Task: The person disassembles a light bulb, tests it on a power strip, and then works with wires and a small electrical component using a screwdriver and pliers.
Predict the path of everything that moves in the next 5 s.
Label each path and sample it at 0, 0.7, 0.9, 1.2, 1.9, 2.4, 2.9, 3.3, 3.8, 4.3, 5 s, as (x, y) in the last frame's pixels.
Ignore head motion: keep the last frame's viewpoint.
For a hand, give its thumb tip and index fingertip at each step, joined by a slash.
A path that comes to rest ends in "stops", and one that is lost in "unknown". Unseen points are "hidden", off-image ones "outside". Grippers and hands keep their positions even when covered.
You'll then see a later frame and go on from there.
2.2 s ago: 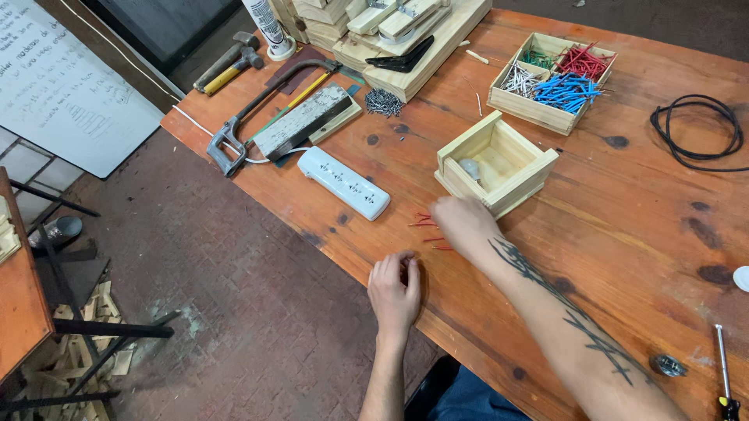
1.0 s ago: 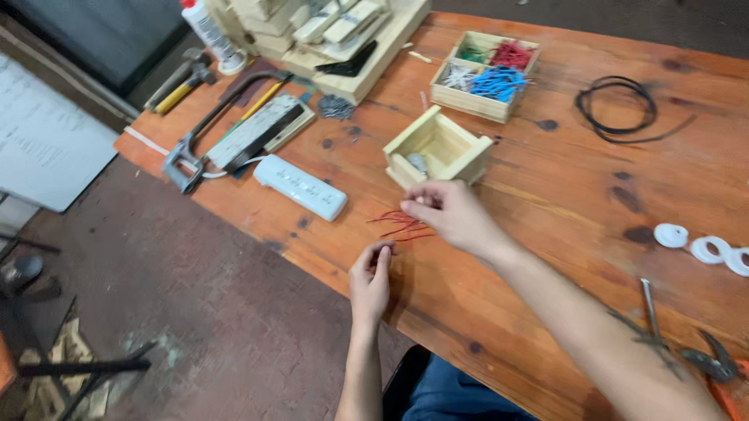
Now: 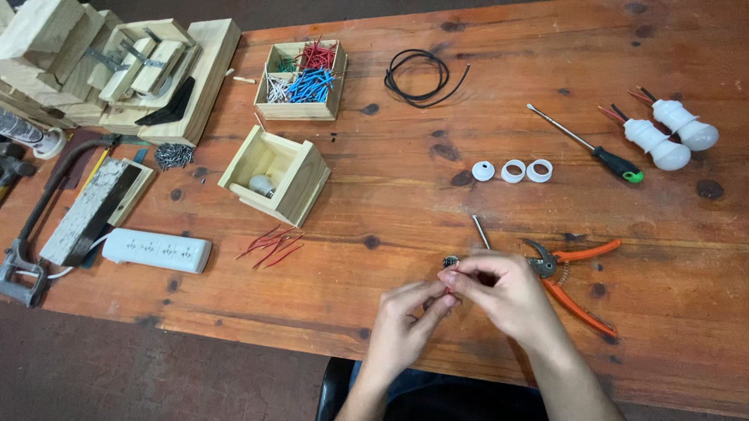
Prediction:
short red wire: (448, 289) (458, 287) (458, 286) (455, 286) (459, 304) (455, 311) (453, 326) (431, 284) (436, 281) (431, 286) (524, 247)
left hand: (455, 301)/(457, 295) (461, 297)/(457, 293) (460, 296)/(456, 289) (455, 291)/(455, 288) (460, 306)/(467, 321) (455, 312)/(464, 328) (462, 326)/(475, 346) (424, 271)/(449, 274) (429, 277)/(447, 274) (431, 282)/(439, 278) (455, 291)/(450, 238)
right hand: (444, 278)/(442, 284) (463, 283)/(455, 276) (465, 282)/(462, 275) (461, 288)/(458, 284) (462, 297)/(466, 310) (468, 312)/(459, 297) (464, 315)/(461, 317) (463, 312)/(457, 303) (448, 314)/(446, 306) (446, 314)/(445, 313) (502, 262)/(507, 258)

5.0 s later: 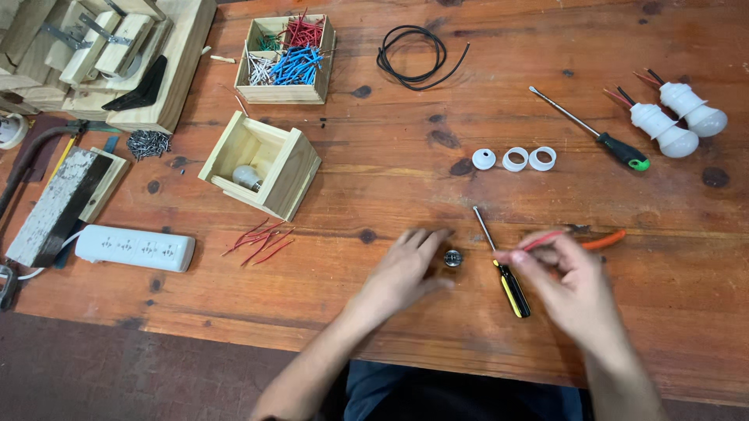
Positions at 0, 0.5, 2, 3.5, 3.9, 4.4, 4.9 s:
short red wire: (534, 244) (494, 226) (490, 233) (501, 224) (503, 227) (492, 230) (492, 230)
small metal bulb socket core: (452, 258) (459, 230) (459, 234) (455, 231) (451, 239) stops
left hand: (459, 289)/(453, 233) (472, 246)/(462, 228) (471, 252)/(463, 229) (467, 246)/(458, 226) (470, 256)/(453, 226) (464, 243)/(458, 236) (465, 242)/(460, 236)
right hand: (511, 260)/(516, 256) (481, 232)/(477, 223) (479, 239)/(476, 232) (481, 232)/(480, 228) (479, 236)/(479, 232) (473, 236)/(468, 233) (475, 235)/(469, 229)

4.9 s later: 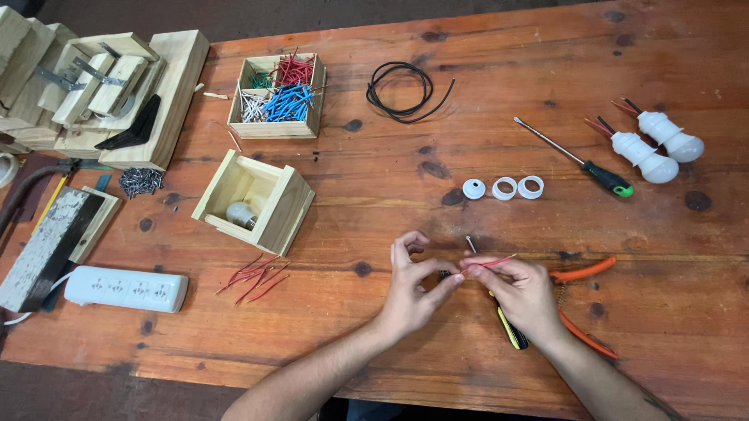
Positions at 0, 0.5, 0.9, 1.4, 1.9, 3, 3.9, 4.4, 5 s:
short red wire: (487, 264) (487, 253) (476, 263) (477, 261) (475, 266) (457, 267) (447, 269) stops
yellow and black screwdriver: (500, 309) (500, 309) (500, 309) (500, 309) (500, 309) (500, 309) (550, 325) (530, 311) (536, 306)
left hand: (461, 278)/(456, 271) (461, 296)/(448, 258) (458, 285)/(459, 263) (462, 286)/(460, 264) (462, 287)/(461, 262) (452, 276)/(455, 272) (451, 280)/(451, 279) stops
right hand: (470, 269)/(464, 263) (479, 259)/(480, 251) (463, 270)/(462, 261) (468, 267)/(466, 259) (466, 271)/(462, 264) (459, 277)/(459, 275) (530, 350)/(538, 329) (527, 342)/(537, 314) (536, 347)/(532, 328)

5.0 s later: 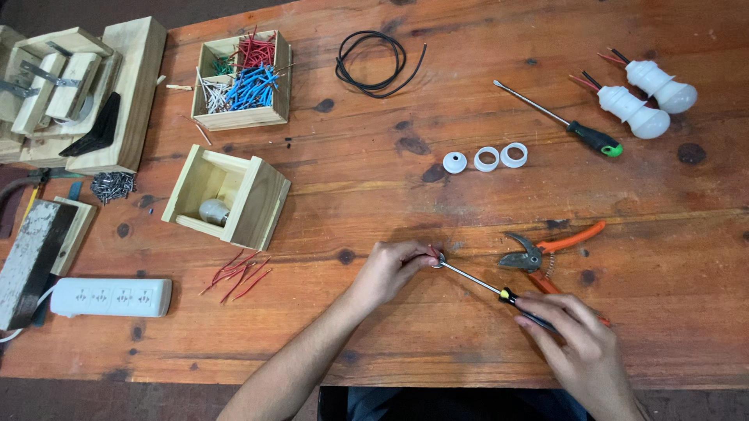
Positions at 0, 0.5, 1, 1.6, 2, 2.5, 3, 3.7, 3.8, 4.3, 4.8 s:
yellow and black screwdriver: (503, 294) (508, 284) (509, 278) (510, 284) (509, 287) (507, 296) (503, 295) (505, 289) (504, 288) (502, 285) (502, 278)
right hand: (524, 323)/(519, 304) (532, 303)/(521, 284) (540, 294)/(539, 280) (542, 304)/(551, 303) (541, 319)/(559, 297) (531, 302)/(526, 300) (520, 311)/(522, 305) (513, 289)/(520, 308) (510, 302)/(501, 286) (497, 279)/(505, 299) (526, 295)/(477, 268)

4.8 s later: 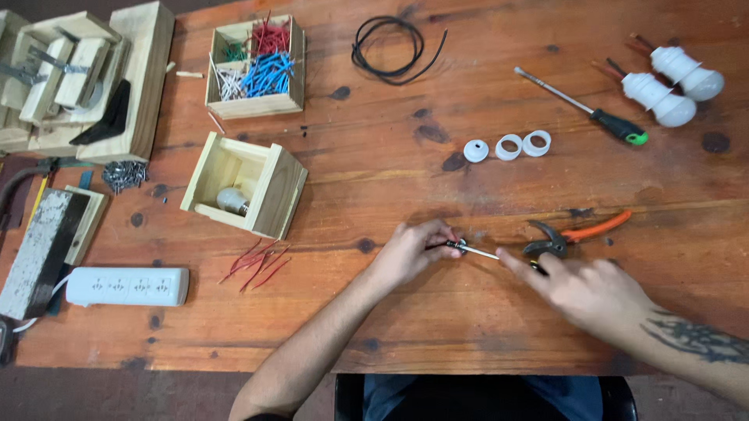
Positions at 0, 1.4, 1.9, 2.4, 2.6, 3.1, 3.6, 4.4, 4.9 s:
short red wire: (454, 235) (453, 239) (460, 244) (460, 244) (463, 242) (465, 240) (458, 241) (451, 226) (450, 215)
small metal bulb socket core: (459, 244) (459, 246) (463, 249) (464, 250) (463, 249) (464, 245) (455, 245) (451, 231) (449, 224)
yellow and black screwdriver: (529, 264) (529, 260) (531, 266) (527, 270) (530, 264) (511, 248) (513, 262) stops
left hand: (458, 257)/(454, 242) (460, 257)/(451, 247) (461, 258)/(451, 250) (463, 260)/(456, 248) (464, 260)/(462, 247) (465, 255)/(460, 243) (459, 255)/(457, 242) (457, 240)/(438, 232) (467, 238)/(443, 218)
right hand: (552, 281)/(502, 255) (556, 267)/(505, 246) (520, 268)/(499, 258) (523, 277)/(500, 255) (526, 271)/(514, 270) (505, 264)/(513, 244) (462, 250)/(459, 238) (520, 288)/(543, 220) (570, 293)/(578, 236)

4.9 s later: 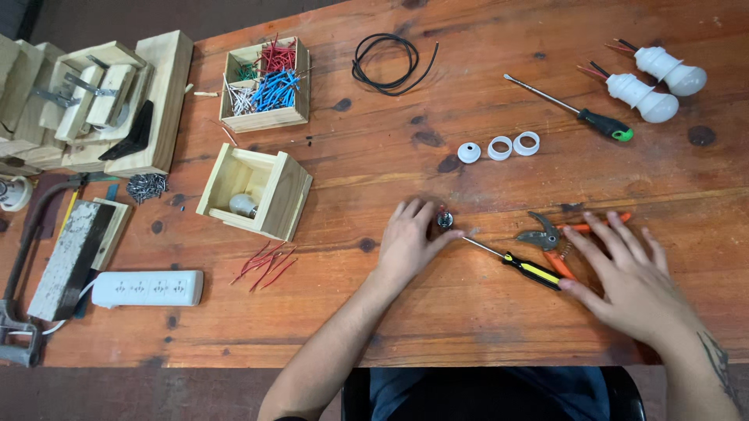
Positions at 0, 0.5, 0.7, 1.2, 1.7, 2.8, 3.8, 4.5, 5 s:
short red wire: (444, 210) (462, 191) (479, 183) stops
small metal bulb socket core: (445, 220) (459, 200) (476, 192) stops
orange-handled cutting pliers: (561, 240) (561, 240) (561, 240) (600, 263) (619, 268) (619, 263) (601, 266) (584, 267) (475, 250)
coiled black wire: (386, 62) (386, 62) (386, 62) (392, 59) (399, 121) (393, 194) (393, 191) (389, 190) (375, 193)
left hand: (463, 233)/(440, 216) (460, 213)/(453, 197) (475, 203)/(468, 186) (398, 97)/(402, 85) (402, 150)/(399, 153) (466, 201)/(467, 199) (469, 198)/(465, 197) (465, 199)/(458, 200) (437, 217)/(438, 216)
right hand: (565, 284)/(570, 230) (581, 294)/(598, 231) (583, 302)/(601, 228) (619, 304)/(634, 271) (601, 290)/(626, 280) (601, 278)/(635, 267) (587, 282)/(616, 264) (573, 286)/(596, 266) (475, 281)/(479, 256)

